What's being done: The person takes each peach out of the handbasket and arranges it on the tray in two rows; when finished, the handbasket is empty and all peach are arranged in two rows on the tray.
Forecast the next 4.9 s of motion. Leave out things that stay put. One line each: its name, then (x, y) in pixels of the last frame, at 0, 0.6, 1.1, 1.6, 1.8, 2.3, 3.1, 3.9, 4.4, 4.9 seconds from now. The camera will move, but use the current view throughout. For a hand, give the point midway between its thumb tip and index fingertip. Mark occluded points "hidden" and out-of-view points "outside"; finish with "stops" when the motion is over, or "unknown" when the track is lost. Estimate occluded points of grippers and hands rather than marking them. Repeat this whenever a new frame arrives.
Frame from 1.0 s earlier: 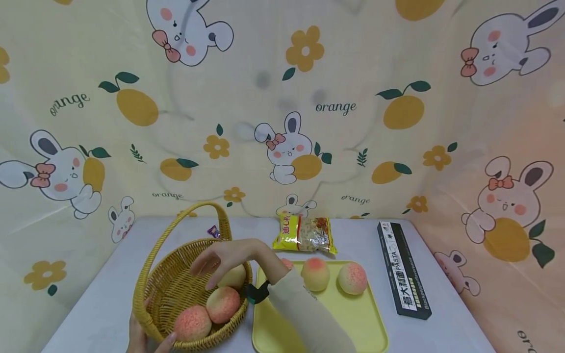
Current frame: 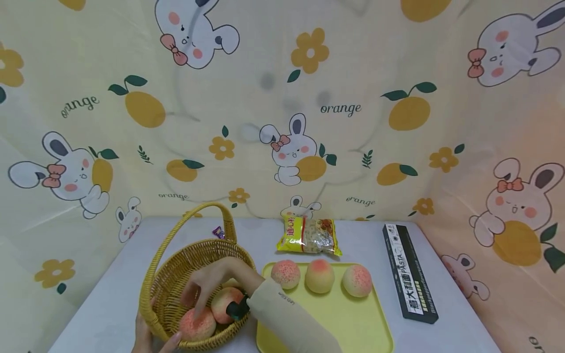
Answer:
pink and cream peach: (198, 325) (198, 325) (198, 325) (198, 325) (198, 325) (192, 322) (189, 307) (205, 291) (225, 286) (263, 289)
right hand: (193, 309) (190, 317) (194, 323) (196, 325) (196, 325) (190, 319) (191, 301) (207, 285) (229, 277) (266, 282)

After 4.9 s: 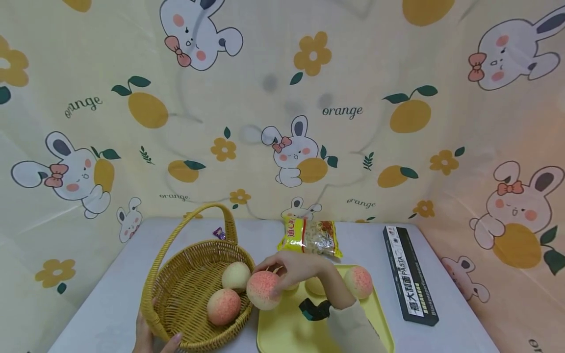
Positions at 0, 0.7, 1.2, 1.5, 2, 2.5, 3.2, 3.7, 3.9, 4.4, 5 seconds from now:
pink and cream peach: (265, 290) (288, 323) (288, 327) stops
pink and cream peach: (223, 307) (223, 307) (223, 307) (223, 307) (223, 307) (223, 307) (224, 307) (223, 310) (221, 314) (219, 317) (212, 321)
right hand: (267, 283) (291, 316) (290, 321) (289, 319) (287, 313) (264, 296) (226, 296) (221, 303) (218, 311) (216, 315) (210, 321)

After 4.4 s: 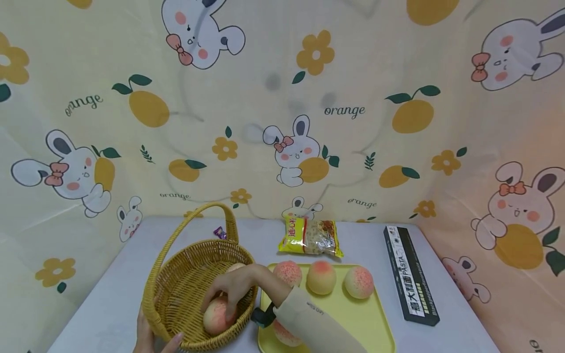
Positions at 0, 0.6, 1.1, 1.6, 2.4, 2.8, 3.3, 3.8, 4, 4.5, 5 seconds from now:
pink and cream peach: (220, 317) (213, 321) (212, 321) (211, 318) (245, 292) (268, 289) (308, 299) (329, 321) stops
right hand: (217, 315) (211, 321) (212, 322) (211, 314) (245, 289) (268, 286) (309, 294) (329, 316) stops

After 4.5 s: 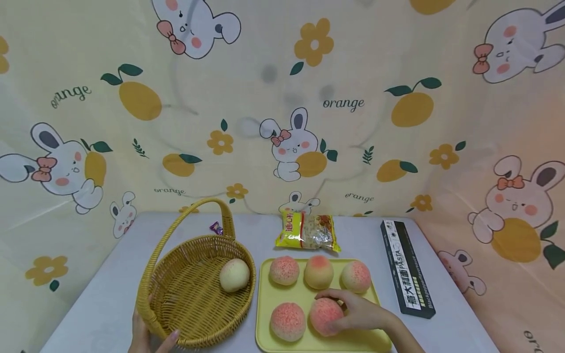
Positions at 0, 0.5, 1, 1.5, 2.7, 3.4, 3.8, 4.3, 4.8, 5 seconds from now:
pink and cream peach: (235, 276) (235, 276) (235, 276) (235, 276) (235, 276) (231, 283) (229, 285) (229, 272) (259, 249) (275, 246)
right hand: (327, 312) (328, 316) (329, 315) (305, 285) (222, 261) (227, 278) (226, 284) (228, 267) (258, 245) (275, 243)

